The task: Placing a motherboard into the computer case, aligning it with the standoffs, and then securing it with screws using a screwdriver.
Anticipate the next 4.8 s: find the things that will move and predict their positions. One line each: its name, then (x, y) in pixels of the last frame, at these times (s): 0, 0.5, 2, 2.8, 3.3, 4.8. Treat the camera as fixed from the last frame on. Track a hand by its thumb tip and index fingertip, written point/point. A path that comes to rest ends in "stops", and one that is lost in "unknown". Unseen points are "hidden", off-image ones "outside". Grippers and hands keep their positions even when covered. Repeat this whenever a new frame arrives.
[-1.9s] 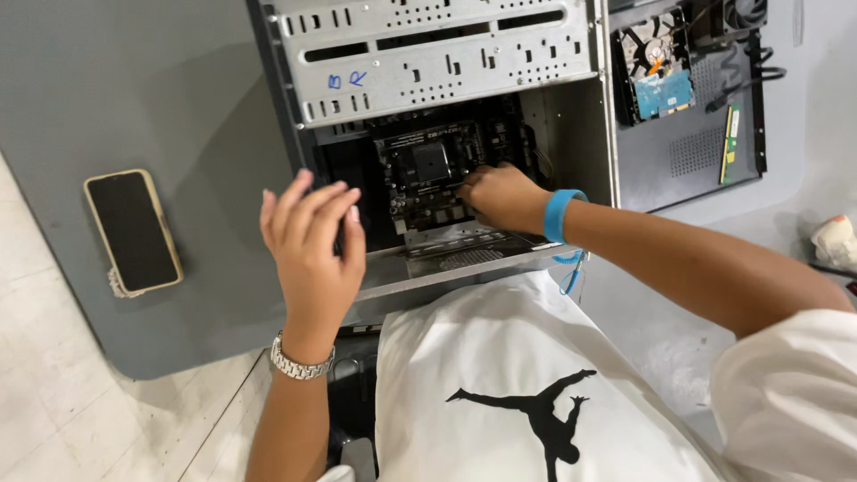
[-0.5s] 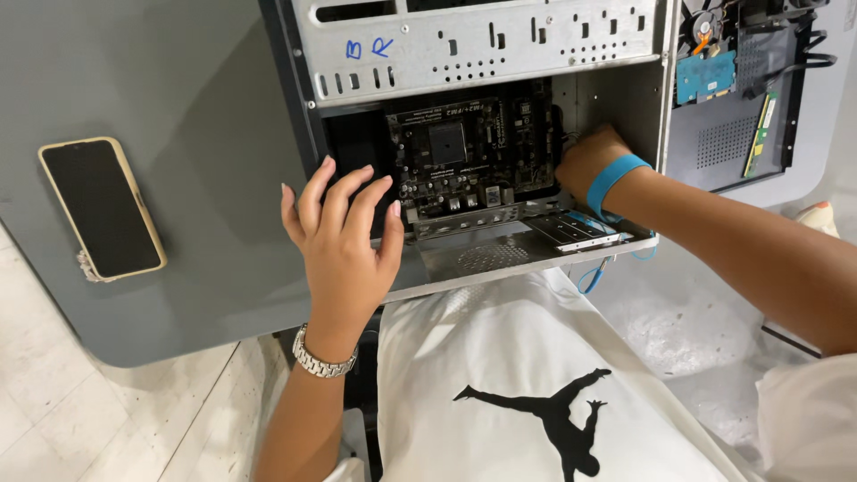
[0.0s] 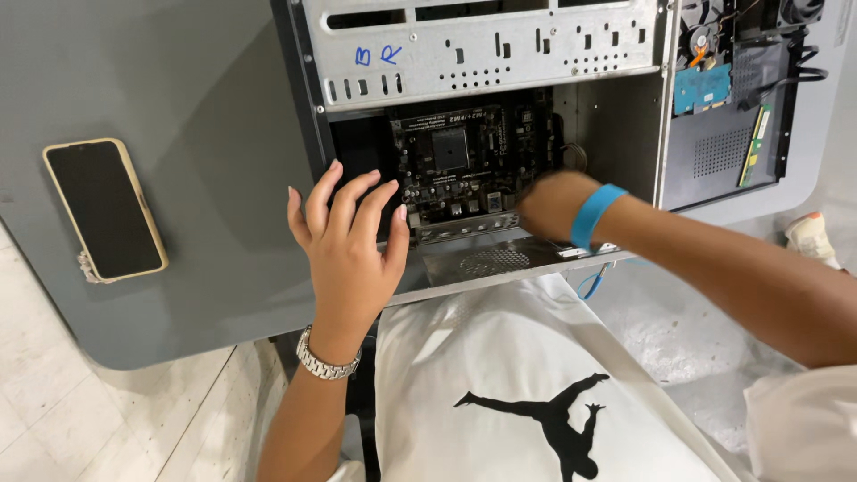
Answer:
black motherboard: (475, 150) (475, 141) (492, 149) (502, 169) (522, 166) (506, 152)
left hand: (400, 215)/(397, 195) (401, 213)/(397, 193) (529, 289)/(490, 279) (522, 288)/(496, 301) (482, 178)/(444, 144) (441, 144)/(404, 159)
right hand: (533, 226)/(550, 228) (496, 252)/(495, 247) (495, 206)/(493, 204) (511, 242)/(516, 234) (558, 152)/(554, 145) (541, 151)/(553, 156)

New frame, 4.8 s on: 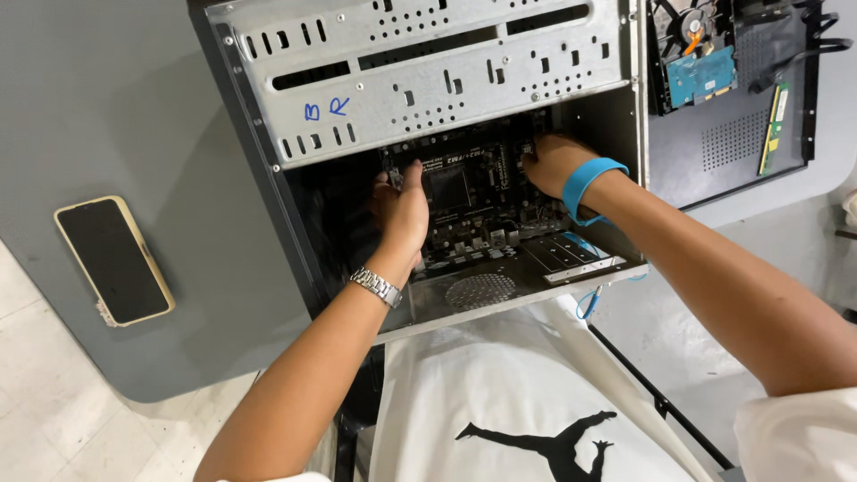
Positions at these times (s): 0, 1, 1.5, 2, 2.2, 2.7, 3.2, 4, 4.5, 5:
black motherboard: (471, 183) (472, 190) (473, 193) (469, 196) (471, 193) (471, 191) (471, 193) (465, 188) (450, 193) (496, 208)
long screwdriver with dark handle: hidden hidden hidden hidden hidden hidden hidden hidden outside (642, 130)
left hand: (417, 170)/(387, 183) (429, 180)/(394, 194) (429, 181)/(393, 195) (431, 188)/(394, 197) (438, 193)/(394, 195) (413, 195)/(385, 200) (405, 194)/(391, 199) (415, 207)/(387, 195) (415, 211)/(402, 206) (471, 214)/(410, 184)
right hand: (525, 163)/(541, 164) (533, 172)/(547, 183) (532, 175)/(548, 186) (533, 180)/(547, 190) (531, 185)/(542, 194) (528, 183)/(541, 194) (529, 189)/(543, 193) (527, 183)/(533, 182) (702, 276)/(673, 276) (642, 191)/(665, 170)

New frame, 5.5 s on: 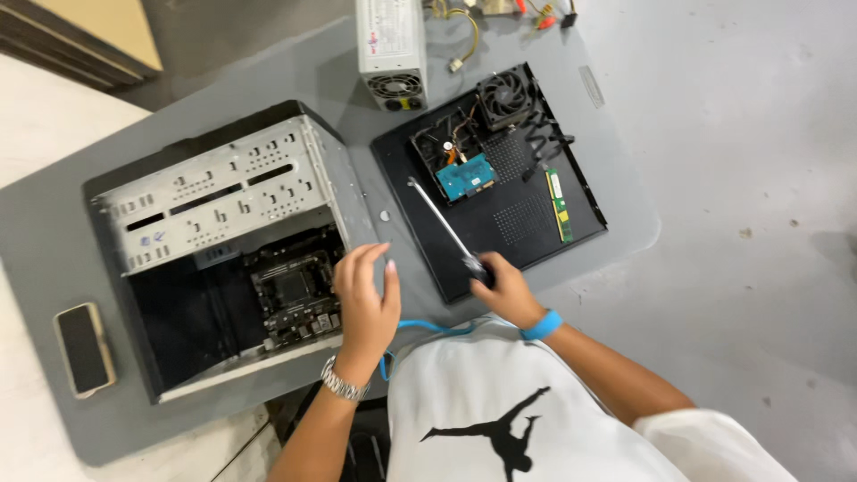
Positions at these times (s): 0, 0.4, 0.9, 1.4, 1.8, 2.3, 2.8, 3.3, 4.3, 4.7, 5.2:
long screwdriver with dark handle: (457, 241) (478, 259) (463, 260) (449, 299) (446, 319) (415, 343) (284, 340) (245, 349) (346, 266) (278, 270) (261, 261)
small metal screw: (410, 182) (420, 196) (376, 221) (317, 312) (300, 378) (229, 424) (141, 325) (131, 308) (278, 259) hidden hidden
left hand: (392, 272)/(390, 253) (411, 200)/(422, 197) (371, 229)/(384, 216) (322, 331)/(329, 306) (307, 390)/(315, 373) (224, 436)/(243, 429) (126, 334)/(159, 321) (123, 328)/(150, 308) (117, 430)/(103, 425) (140, 425)/(156, 409) (257, 376)/(275, 351)
right hand: (474, 291)/(477, 267) (505, 308)/(503, 286) (500, 308)/(492, 280) (504, 346)/(482, 310) (501, 356)/(476, 325) (455, 368)/(430, 349) (305, 397)/(289, 369) (258, 410)/(235, 377) (353, 300)/(329, 273) (266, 290)/(271, 268) (239, 274)/(258, 265)

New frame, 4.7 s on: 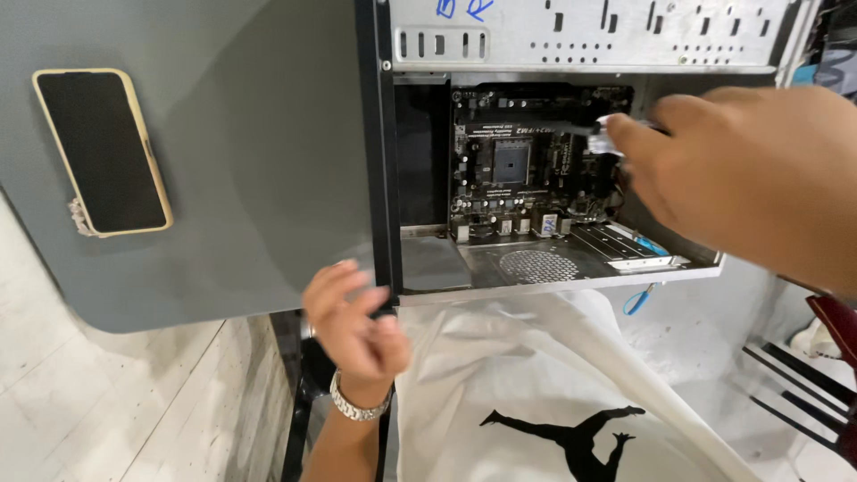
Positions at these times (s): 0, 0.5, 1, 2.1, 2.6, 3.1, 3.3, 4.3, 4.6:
long screwdriver with dark handle: (583, 130) (566, 107) (578, 100) (564, 101) (569, 108) (567, 100) (611, 110) (844, 335) outside
left hand: (383, 329)/(384, 304) (489, 273)/(506, 242) (602, 262)/(548, 222) (585, 209)/(569, 209) (520, 189)/(505, 160) (521, 188)/(514, 174) (521, 168)/(513, 167) (543, 126)/(536, 95) unknown
right hand: (642, 169)/(630, 132) (616, 128)/(642, 122) (641, 117)/(642, 115) (641, 137)/(624, 133) (642, 134)/(631, 141) (638, 124)/(627, 126) (675, 152)/(702, 148) (812, 396)/(853, 364) (851, 388)/outside

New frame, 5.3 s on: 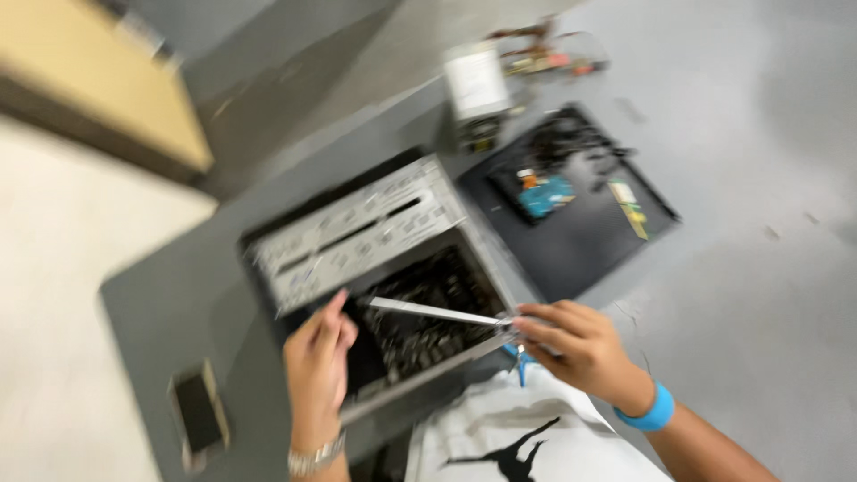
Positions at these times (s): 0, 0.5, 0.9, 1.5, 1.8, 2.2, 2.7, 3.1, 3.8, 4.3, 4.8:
black motherboard: (428, 312) (428, 312) (428, 312) (428, 312) (428, 312) (428, 312) (425, 311) (426, 310) (424, 309) (373, 321) (417, 312)
long screwdriver with dark handle: (475, 319) (456, 342) (459, 350) (475, 353) (471, 318) (336, 354) (282, 381) (285, 377) (288, 372) (343, 330) (482, 278)
small metal screw: hidden (314, 362) (329, 369) (361, 376) (355, 296) (226, 327) (192, 360) (196, 354) (198, 347) (226, 323) (371, 276)
left hand: (332, 323)/(347, 311) (306, 384)/(342, 346) (343, 378)/(359, 361) (361, 383)/(372, 399) (333, 365)/(354, 320) (341, 342)/(381, 361) (275, 377)/(301, 393) (278, 373)/(302, 389) (282, 367)/(306, 385) (322, 325)/(358, 334) (442, 309)/(424, 283)
right hand: (523, 351)/(516, 331) (525, 362)/(512, 336) (525, 367)/(511, 341) (529, 362)/(515, 348) (520, 361)/(512, 325) (422, 390)/(399, 358) (435, 328)/(426, 300) (442, 332)/(425, 299) (433, 338)/(423, 298) (425, 370)/(412, 328) (542, 289)/(545, 276)

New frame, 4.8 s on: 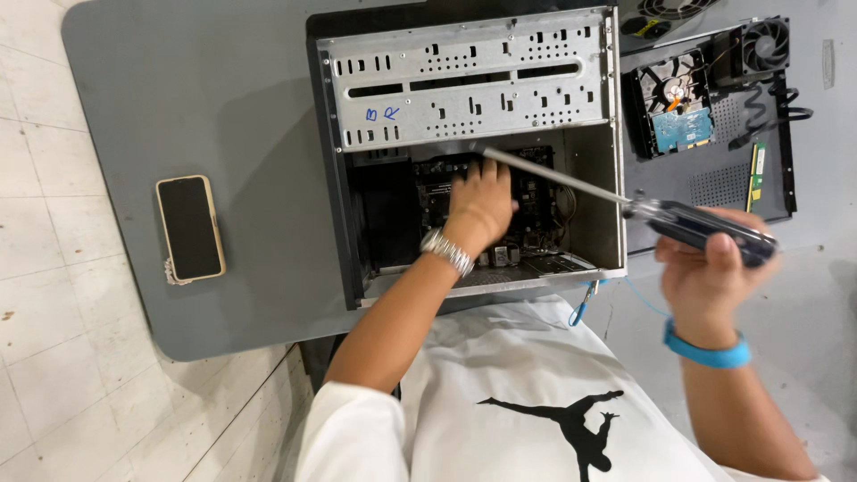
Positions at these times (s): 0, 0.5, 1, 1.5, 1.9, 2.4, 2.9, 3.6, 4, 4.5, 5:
long screwdriver with dark handle: (621, 201) (497, 181) (453, 132) (443, 130) (438, 134) (431, 133) (425, 131) (414, 123) (423, 134) (402, 157) (407, 164)
left hand: (521, 214)/(505, 176) (517, 202)/(499, 171) (507, 179)/(494, 168) (473, 211)/(467, 201) (465, 239)/(461, 231) (510, 224)/(503, 221) (518, 221)/(508, 219) (435, 156)/(390, 142) (442, 152)/(420, 124) (424, 176)/(424, 156) (452, 188)/(435, 132)
right hand: (718, 245)/(708, 228) (527, 206)/(549, 180) (477, 140)/(490, 124) (453, 149)/(470, 130) (449, 149)/(466, 131) (434, 149)/(454, 125) (413, 136)/(450, 135) (401, 141)/(435, 124) (433, 150)/(412, 124) (411, 174)/(416, 148) (413, 158)/(442, 140)

